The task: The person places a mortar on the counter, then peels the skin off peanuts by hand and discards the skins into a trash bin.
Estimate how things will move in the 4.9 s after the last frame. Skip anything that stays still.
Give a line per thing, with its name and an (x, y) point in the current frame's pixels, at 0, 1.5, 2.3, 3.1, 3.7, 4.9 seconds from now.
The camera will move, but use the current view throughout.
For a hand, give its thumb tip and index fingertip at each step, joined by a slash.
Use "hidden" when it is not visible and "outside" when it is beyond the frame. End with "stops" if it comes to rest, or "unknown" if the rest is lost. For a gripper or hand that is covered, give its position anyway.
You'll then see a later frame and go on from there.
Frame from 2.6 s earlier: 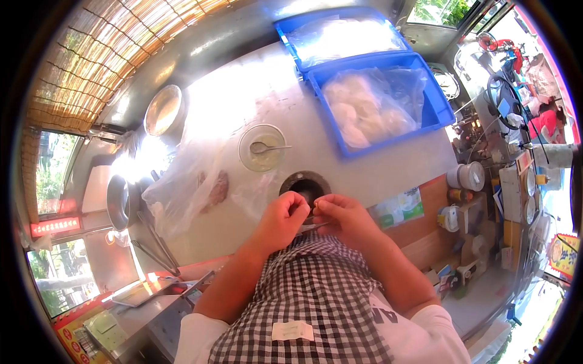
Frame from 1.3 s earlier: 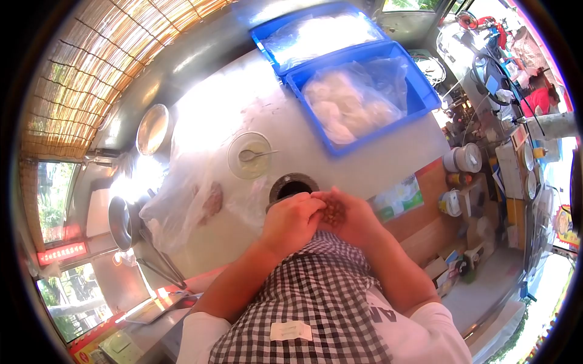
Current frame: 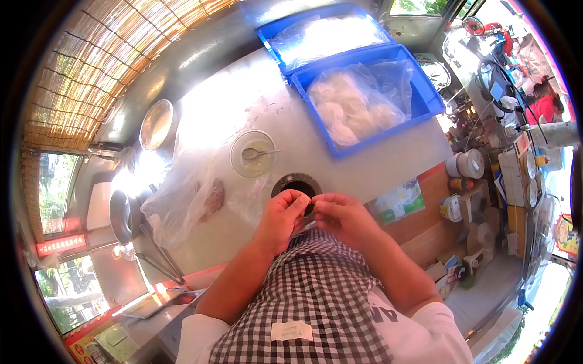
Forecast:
handful of peanuts: hidden hidden hidden (322, 218) (330, 220) (335, 220)
left hand: (304, 195)/(306, 202) (300, 211)/(302, 204) (298, 204)/(300, 203) (280, 200)/(284, 205) (306, 211)/(312, 213) (291, 204)/(294, 216)
right hand: (322, 203)/(316, 200) (312, 206)/(305, 210) (314, 206)/(304, 211) (323, 195)/(311, 203) (337, 194)/(316, 202) (339, 198)/(322, 205)

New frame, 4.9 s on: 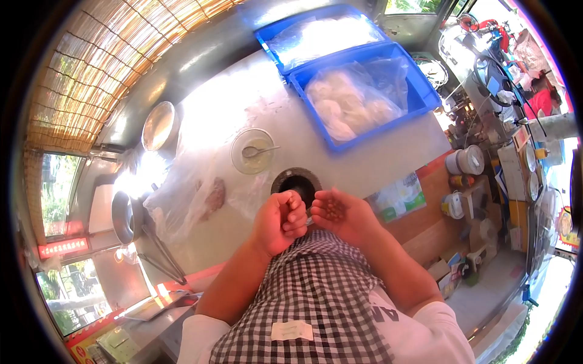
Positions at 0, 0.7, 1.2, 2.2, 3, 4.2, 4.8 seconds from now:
left hand: (289, 194)/(292, 206) (292, 194)/(299, 190) (293, 193)/(298, 189) (301, 188)/(303, 185) (297, 187)/(296, 188) (329, 212)/(329, 206) (314, 206)/(317, 198)
right hand: (337, 189)/(320, 197) (335, 191)/(319, 198) (333, 189)/(317, 195) (337, 182)/(321, 189) (341, 182)/(325, 189) (341, 189)/(320, 198) (326, 200)/(317, 203)

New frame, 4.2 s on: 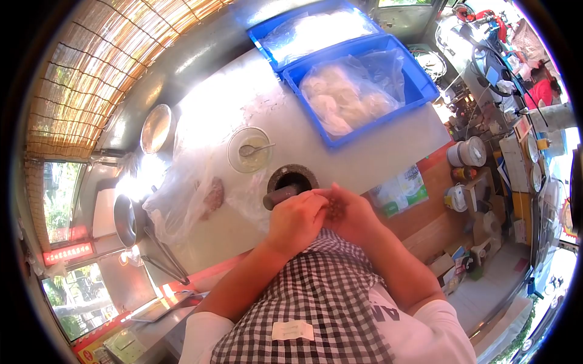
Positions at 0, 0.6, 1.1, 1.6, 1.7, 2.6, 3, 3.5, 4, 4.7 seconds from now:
handful of peanuts: (335, 210) (327, 216) hidden hidden hidden hidden hidden (336, 214) (349, 215) (358, 216)
left hand: (324, 208)/(324, 202) (309, 203)/(311, 195) (310, 201)/(310, 189) (310, 197)/(311, 190) (309, 195)/(309, 189) (290, 192)/(292, 197) (298, 185)/(308, 184) (294, 185)/(302, 189) (326, 191)/(330, 190) (351, 207)/(354, 196)
right hand: (336, 185)/(315, 194) (320, 196)/(312, 200) (317, 192)/(312, 198) (317, 187)/(313, 197) (317, 185)/(311, 195) (318, 181)/(311, 191) (318, 186)/(308, 198) (334, 185)/(316, 198) (352, 183)/(330, 197) (369, 178)/(341, 197)

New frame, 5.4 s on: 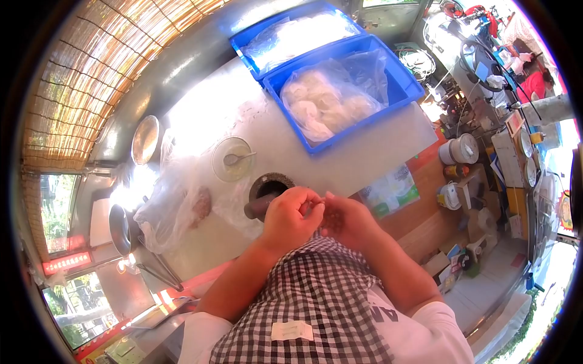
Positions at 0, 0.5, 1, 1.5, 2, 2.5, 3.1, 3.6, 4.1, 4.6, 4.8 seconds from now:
handful of peanuts: (333, 220) hidden hidden hidden hidden hidden hidden (345, 225) (357, 239) (344, 296) (348, 311)
left hand: (321, 206)/(317, 203) (314, 212)/(319, 201) (285, 216)/(289, 207) (261, 207)/(263, 202) (254, 193)/(257, 195) (253, 198)/(263, 199) (289, 194)/(303, 197) (309, 194)/(316, 205) (339, 229)/(340, 226) (332, 300)/(334, 298) (337, 312)/(335, 310)
right hand: (332, 193)/(317, 205) (324, 204)/(317, 211) (298, 208)/(292, 216) (280, 209)/(274, 214) (288, 206)/(281, 211) (291, 206)/(281, 211) (306, 210)/(307, 217) (363, 200)/(335, 204) (377, 215)/(349, 213) (365, 285)/(345, 275) (371, 300)/(354, 290)

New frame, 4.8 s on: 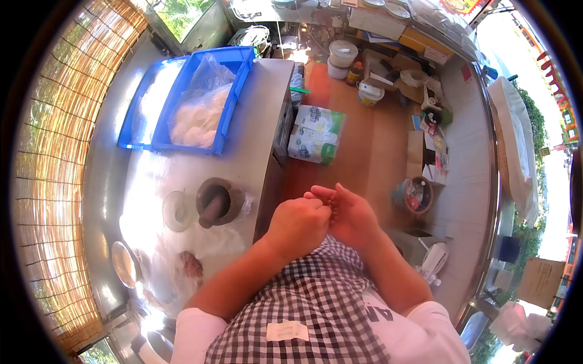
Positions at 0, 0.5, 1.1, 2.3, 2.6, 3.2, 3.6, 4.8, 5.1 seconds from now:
handful of peanuts: (333, 211) (378, 202) (384, 189) (358, 191) (376, 182) (408, 188) (410, 200) (467, 235) (464, 237)
left hand: (325, 220)/(321, 220) (377, 205)/(378, 204) (381, 198)/(378, 195) (236, 177)/(236, 177) (352, 175)/(350, 170) (409, 177)/(414, 171) (416, 187)/(419, 185) (464, 199)/(461, 199) (450, 193)/(447, 194)
right hand: (340, 184)/(315, 189) (385, 178)/(365, 180) (387, 168)/(368, 171) (359, 165)/(342, 174) (377, 159)/(356, 165) (413, 168)/(397, 167) (421, 181)/(408, 179) (472, 228)/(468, 221) (468, 235)/(465, 226)

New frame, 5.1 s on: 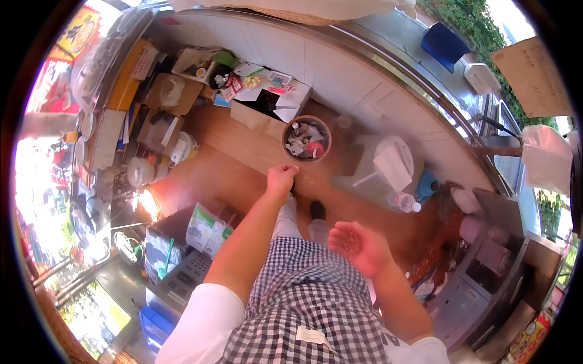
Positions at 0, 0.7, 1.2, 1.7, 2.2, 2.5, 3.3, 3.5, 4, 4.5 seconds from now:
handful of peanuts: (352, 244) (333, 195) (326, 190) (341, 180) (357, 191) (364, 231) (364, 262) (364, 269) (344, 276) (344, 287)
left hand: (297, 167)/(297, 170) (305, 129)/(307, 130) (304, 131)/(303, 131) (318, 128)/(326, 132) (344, 177)/(353, 157) (356, 222)/(369, 204) (371, 273)/(373, 263) (366, 263)/(369, 257) (318, 265)/(322, 257) (295, 271)/(312, 258)
right hand: (357, 223)/(338, 226) (343, 187)/(328, 184) (337, 183)/(322, 179) (353, 168)/(336, 163) (367, 177)/(349, 165) (375, 206)/(359, 201) (379, 249)/(351, 253) (378, 245)/(353, 252) (356, 251)/(330, 256) (360, 261)/(334, 266)

